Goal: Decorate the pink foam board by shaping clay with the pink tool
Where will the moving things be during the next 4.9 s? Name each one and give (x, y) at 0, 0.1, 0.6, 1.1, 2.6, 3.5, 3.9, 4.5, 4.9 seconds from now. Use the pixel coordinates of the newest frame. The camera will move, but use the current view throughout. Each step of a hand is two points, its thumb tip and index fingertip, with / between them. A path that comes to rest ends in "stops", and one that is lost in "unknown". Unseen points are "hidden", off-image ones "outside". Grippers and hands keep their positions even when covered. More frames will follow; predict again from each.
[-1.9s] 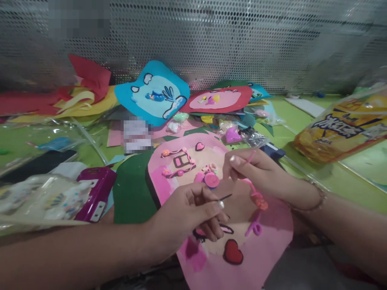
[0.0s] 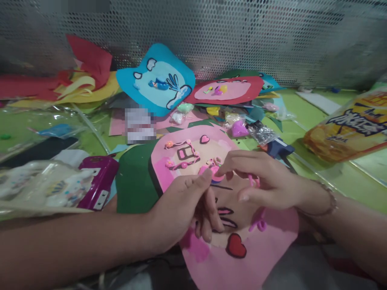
thin pink sculpting tool: (251, 180) (250, 186) (249, 205) (261, 184) (246, 175) (247, 166) (250, 154) (254, 166) (257, 174)
thin black clay strand: (221, 187) (221, 190) (220, 186) (221, 183) hidden (230, 184) (221, 180) (225, 187) (226, 180)
left hand: (217, 168)/(214, 214) (219, 171)/(214, 220) (222, 171)/(221, 217) (221, 172)/(226, 213) (226, 181)/(231, 201) (237, 193)/(215, 196) (222, 171)/(217, 194) (227, 183)/(222, 195) (220, 181)/(227, 193)
right hand: (239, 203)/(222, 182) (231, 209)/(221, 185) (227, 191)/(221, 189) (226, 181)/(240, 195) (223, 183)/(242, 196) (231, 170)/(231, 187) (236, 157)/(231, 179) (222, 192)/(216, 185) (223, 184)/(219, 185)

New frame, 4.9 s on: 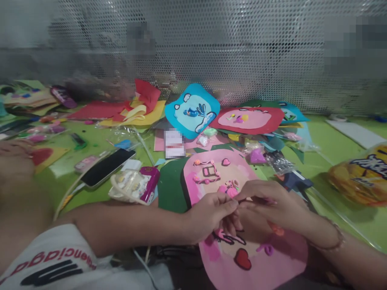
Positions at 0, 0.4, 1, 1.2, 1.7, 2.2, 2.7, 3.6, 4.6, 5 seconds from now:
thin pink sculpting tool: (266, 201) (271, 213) (269, 219) (272, 213) (268, 207) (264, 203) (258, 204) (267, 187) (261, 207) (261, 203)
thin black clay strand: (241, 201) (239, 203) (236, 206) (236, 206) (236, 204) (235, 202) (235, 200) (229, 207) (237, 207) (233, 201)
left hand: (236, 201)/(241, 211) (236, 199)/(242, 212) (235, 203)/(238, 222) (235, 202)/(237, 217) (234, 200)/(237, 209) (235, 202)/(237, 211) (229, 194)/(233, 205) (227, 196)/(231, 211) (230, 200)/(233, 212) (229, 200)/(232, 212)
right hand: (238, 203)/(236, 203) (243, 206)/(242, 209) (248, 202)/(250, 212) (246, 200)/(253, 210) (244, 201)/(255, 211) (242, 200)/(252, 209) (257, 222)/(237, 205) (267, 194)/(244, 191) (246, 230)/(236, 201) (264, 235)/(238, 199)

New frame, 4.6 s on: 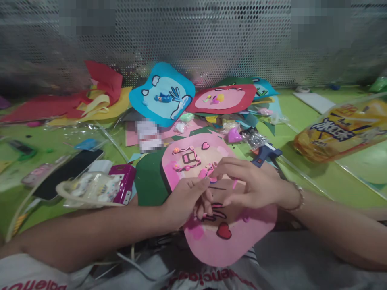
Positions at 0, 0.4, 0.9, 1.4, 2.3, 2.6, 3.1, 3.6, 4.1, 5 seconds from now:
thin pink sculpting tool: (235, 184) (233, 181) (233, 188) (240, 191) (226, 175) (226, 176) (228, 173) (231, 179) (231, 178) (229, 185)
thin black clay strand: (217, 188) (213, 183) (216, 184) (220, 185) (213, 169) hidden hidden hidden hidden hidden
left hand: (210, 183)/(214, 193) (209, 183)/(213, 193) (215, 186)/(216, 193) (216, 187)/(215, 194) (230, 228)/(231, 230) (228, 226)/(228, 226) (229, 226)/(231, 231) (230, 242)/(232, 233) stops
right hand: (222, 208)/(213, 183) (235, 211)/(215, 181) (217, 197)/(212, 185) (219, 189)/(212, 188) (224, 171)/(218, 177) (223, 172)/(217, 178) (224, 169)/(217, 175) (226, 173)/(218, 178) (227, 175)/(220, 178) (225, 176)/(219, 180)

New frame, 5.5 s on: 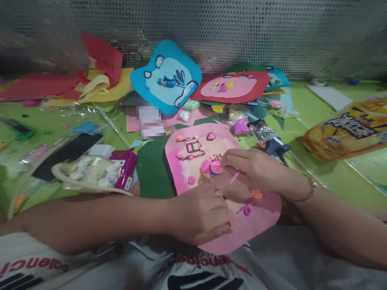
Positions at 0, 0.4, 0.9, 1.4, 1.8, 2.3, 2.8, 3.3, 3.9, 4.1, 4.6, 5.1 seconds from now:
thin pink sculpting tool: (235, 176) (235, 178) (233, 178) (232, 174) (234, 170) (236, 169) (233, 170) (233, 168) (230, 165) stops
left hand: (234, 233)/(233, 224) (233, 229)/(232, 222) (212, 197)/(216, 188) (211, 199)/(217, 188) (209, 199)/(217, 186) (211, 199)/(217, 186) (212, 198)/(217, 187) (212, 199)/(217, 188) (211, 199)/(217, 187) stops
right hand: (232, 167)/(223, 170) (230, 168)/(223, 173) (230, 170)/(221, 174) (227, 170)/(216, 172) (233, 166)/(220, 170) (230, 164)/(219, 168) (228, 167)/(218, 169) (227, 166)/(218, 169) (223, 165)/(218, 167) (223, 166)/(220, 168) (221, 168)/(219, 168) (220, 171)/(219, 169)

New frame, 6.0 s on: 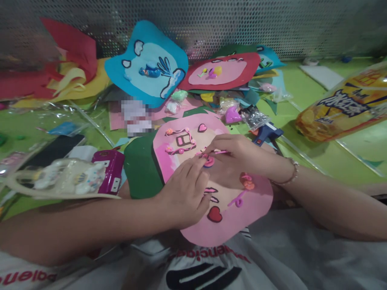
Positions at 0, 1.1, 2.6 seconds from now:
right hand: (213, 159)/(207, 158) (216, 155)/(209, 159) (222, 159)/(217, 162)

